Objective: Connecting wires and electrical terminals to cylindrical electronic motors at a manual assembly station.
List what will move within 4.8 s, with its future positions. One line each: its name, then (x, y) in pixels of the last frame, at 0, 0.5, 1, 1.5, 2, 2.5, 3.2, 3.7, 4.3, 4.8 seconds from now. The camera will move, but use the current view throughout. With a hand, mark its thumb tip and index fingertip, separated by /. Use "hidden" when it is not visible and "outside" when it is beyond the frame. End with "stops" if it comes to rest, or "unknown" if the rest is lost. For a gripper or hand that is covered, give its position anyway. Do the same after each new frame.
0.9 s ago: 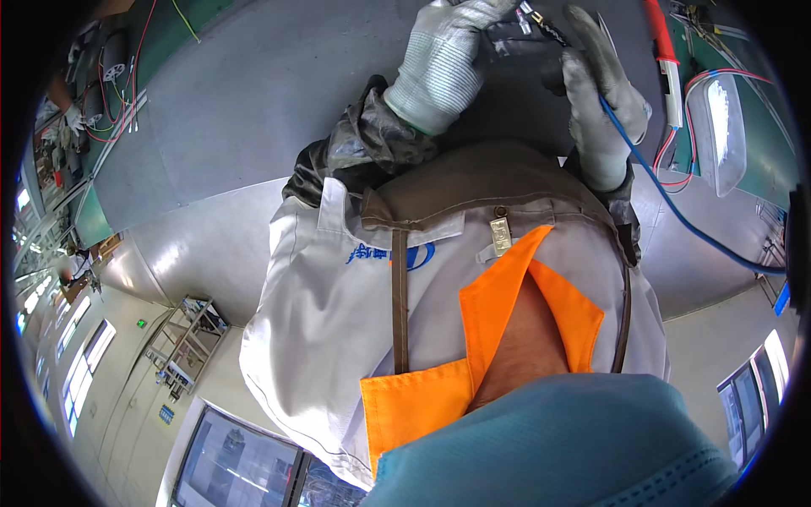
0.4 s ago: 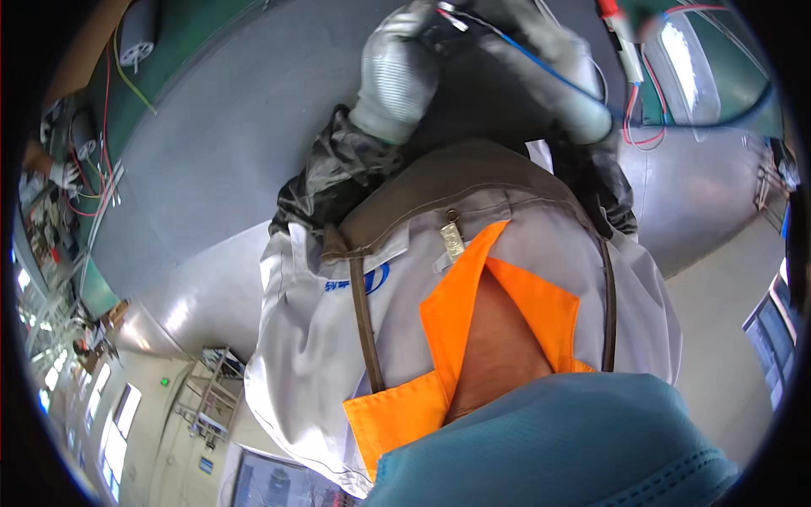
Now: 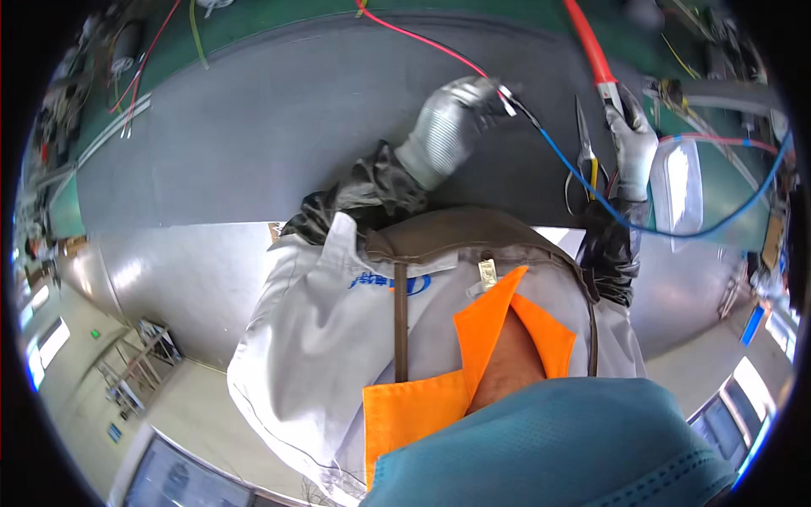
red and white test probe: (603, 76) (510, 4) (646, 138) stops
blue test cable with clip: (621, 218) (644, 218) (654, 187) (628, 98) stops
red and black motor lead wires: (424, 41) (400, 30) (383, 22) outside outside stops
grey cylindrical motor with wires: hidden outside outside outside (615, 12) (551, 78) (478, 131) (478, 128) (451, 107) (458, 131)
left hand: (483, 78)/(501, 83) (488, 81)/(506, 85) (490, 73)/(510, 86) (292, 55)/(270, 41) (520, 33)/(526, 12) (481, 78)/(502, 66) (417, 91)/(432, 107) (275, 185)/(282, 170) (431, 55)/(409, 73) (466, 82)/(451, 81)
right hand: (608, 107)/(618, 88) (535, 27)/(537, 15) (595, 166)/(609, 135) (578, 119)/(580, 109) (640, 5)/outside (559, 120)/(566, 65) (516, 100)/(509, 54) (551, 135)/(545, 105) (381, 200)/(357, 186) (669, 161)/(672, 155)

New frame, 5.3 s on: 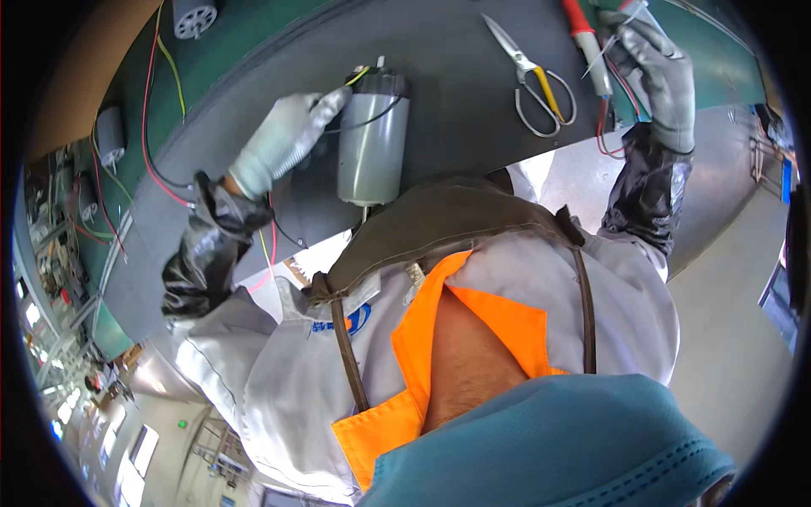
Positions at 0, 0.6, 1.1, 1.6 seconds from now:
grey cylindrical motor with wires: (373, 139) (374, 165) (378, 147) (387, 145)
thin white cable tie: (608, 44) (494, 47) (371, 78) (389, 81)
left hand: (345, 90)/(338, 105) (320, 91)/(341, 137) (346, 89)/(347, 78) (364, 87)/(363, 72)
right hand: (625, 36)/(612, 24) (393, 123)/(367, 111) (376, 75)/(362, 68) (393, 53)/(382, 26)

